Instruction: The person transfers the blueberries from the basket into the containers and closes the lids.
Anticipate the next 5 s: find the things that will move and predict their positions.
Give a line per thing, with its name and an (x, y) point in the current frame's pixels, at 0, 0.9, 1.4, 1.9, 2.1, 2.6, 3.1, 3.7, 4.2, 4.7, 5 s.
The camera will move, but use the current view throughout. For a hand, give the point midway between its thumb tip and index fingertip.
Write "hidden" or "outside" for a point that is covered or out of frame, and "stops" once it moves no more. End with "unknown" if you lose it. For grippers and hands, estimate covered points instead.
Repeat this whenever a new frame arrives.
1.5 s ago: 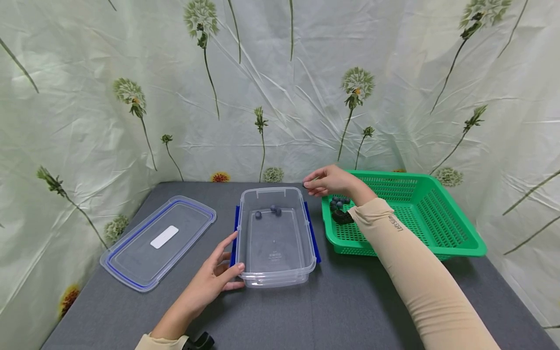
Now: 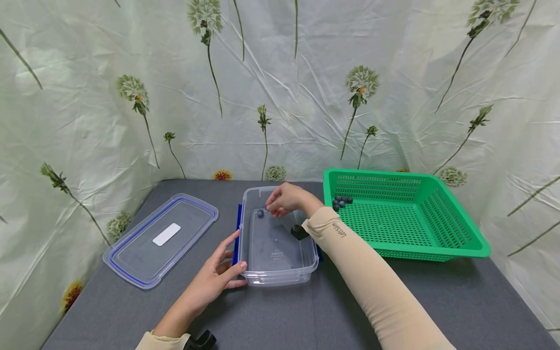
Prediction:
blueberry: (267, 208) (256, 224) stops
right hand: (264, 209) (268, 206) (274, 201) (284, 194) (289, 192) (303, 187) (320, 183) (332, 190) (332, 199) (334, 206) (334, 207)

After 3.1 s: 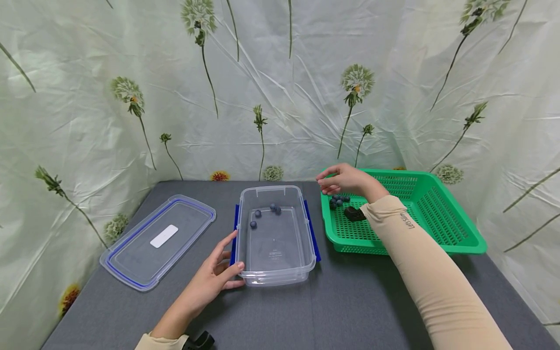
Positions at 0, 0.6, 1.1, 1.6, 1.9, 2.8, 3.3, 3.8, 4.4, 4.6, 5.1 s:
blueberry: (333, 205) (333, 205) (333, 205) (333, 205) (333, 205) (335, 205) (336, 199) (336, 196) (331, 187) (326, 185) (311, 184)
right hand: (316, 183) (329, 189) (329, 198) (331, 205) (331, 206) (334, 207) (336, 201) (336, 197) (330, 189) (326, 186) (311, 185)

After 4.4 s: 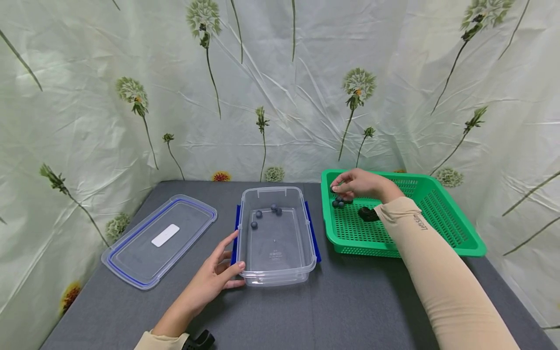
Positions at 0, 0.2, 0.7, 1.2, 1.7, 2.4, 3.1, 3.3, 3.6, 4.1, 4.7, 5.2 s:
blueberry: (333, 189) (328, 186) (313, 185) (296, 193) (281, 200) (272, 208) (260, 222) stops
right hand: (331, 191) (327, 188) (313, 186) (294, 194) (279, 200) (270, 206) (274, 195) (277, 193) (285, 190) (296, 185) (314, 181) (326, 180)

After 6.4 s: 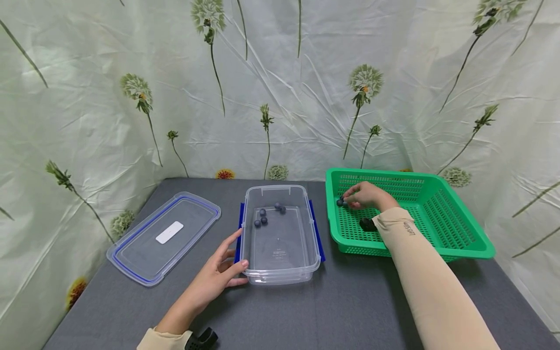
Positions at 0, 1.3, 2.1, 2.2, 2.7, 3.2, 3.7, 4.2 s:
blueberry: (346, 202) (346, 204) (346, 204) (346, 203) (340, 197) (337, 191) (335, 185) (315, 186)
right hand: (343, 201) (344, 204) (346, 206) (346, 205) (338, 196) (336, 190) (332, 184) (313, 187)

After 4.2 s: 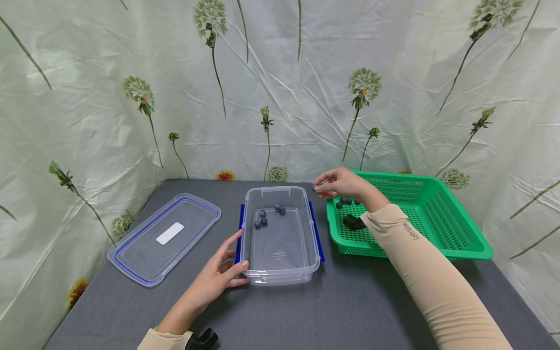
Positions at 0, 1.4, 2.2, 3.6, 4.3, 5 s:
blueberry: (315, 187) (275, 200) (254, 225) stops
right hand: (313, 188) (277, 202) (274, 202) (300, 187) (314, 183) (330, 181)

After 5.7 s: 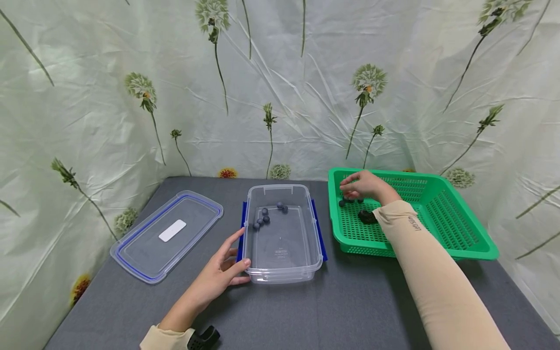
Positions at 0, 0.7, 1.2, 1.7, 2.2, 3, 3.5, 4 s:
blueberry: (342, 203) (341, 204) (341, 204) (342, 204) (344, 200) (342, 192) (337, 187) (331, 182)
right hand: (339, 188) (338, 200) (338, 202) (340, 204) (342, 201) (340, 193) (335, 186) (329, 183)

